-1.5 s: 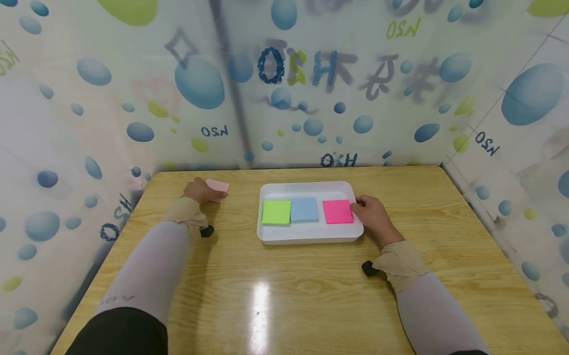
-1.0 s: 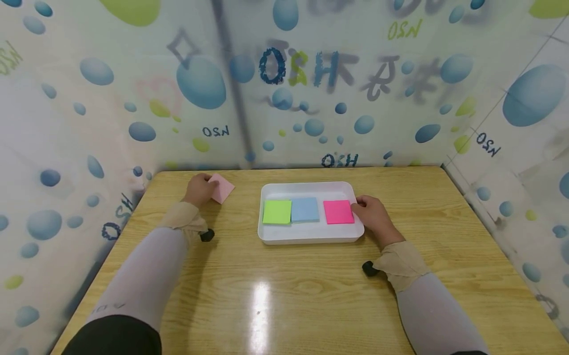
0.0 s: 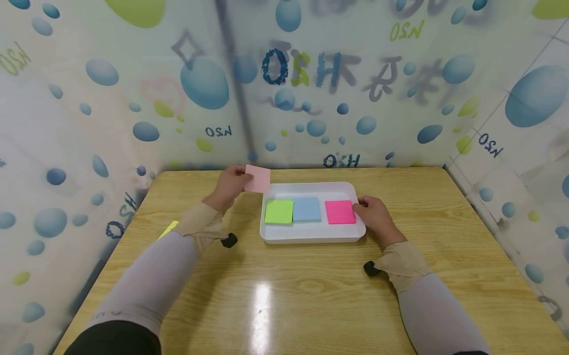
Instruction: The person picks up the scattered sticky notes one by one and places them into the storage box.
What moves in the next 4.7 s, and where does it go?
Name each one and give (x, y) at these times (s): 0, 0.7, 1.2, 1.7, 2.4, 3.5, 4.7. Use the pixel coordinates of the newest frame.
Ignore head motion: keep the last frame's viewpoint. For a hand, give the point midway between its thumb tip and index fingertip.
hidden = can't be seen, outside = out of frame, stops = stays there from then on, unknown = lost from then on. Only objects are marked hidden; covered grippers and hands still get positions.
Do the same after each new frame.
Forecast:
light pink sticky note pad: (257, 179) (289, 189) (316, 200) (332, 206) (339, 208) (340, 212) (340, 212)
left hand: (244, 173) (279, 184) (307, 194) (320, 200) (325, 201) (316, 197) (229, 190)

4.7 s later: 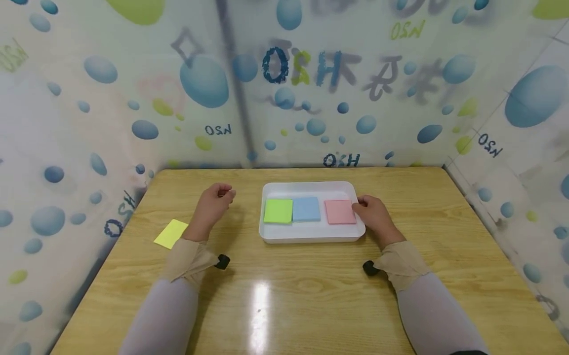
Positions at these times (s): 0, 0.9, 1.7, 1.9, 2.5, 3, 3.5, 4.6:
yellow sticky note pad: (173, 235) (173, 235) (176, 235) (176, 235) (177, 235) (176, 228) (191, 208) (278, 191)
left hand: (228, 189) (175, 209) (171, 229) (170, 230) (166, 227) (168, 215) (178, 196) (261, 183)

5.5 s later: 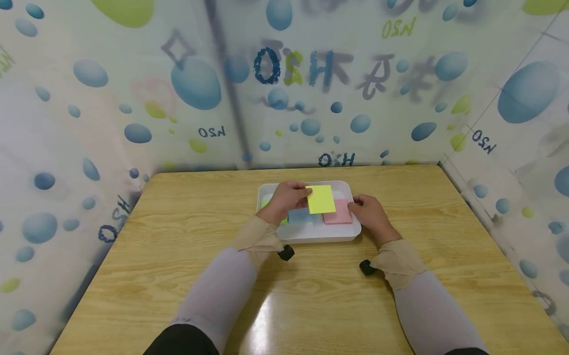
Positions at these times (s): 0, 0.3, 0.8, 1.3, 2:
yellow sticky note pad: (321, 199) (328, 202) (335, 206) stops
left hand: (307, 189) (316, 192) (322, 197) (321, 198) (315, 195)

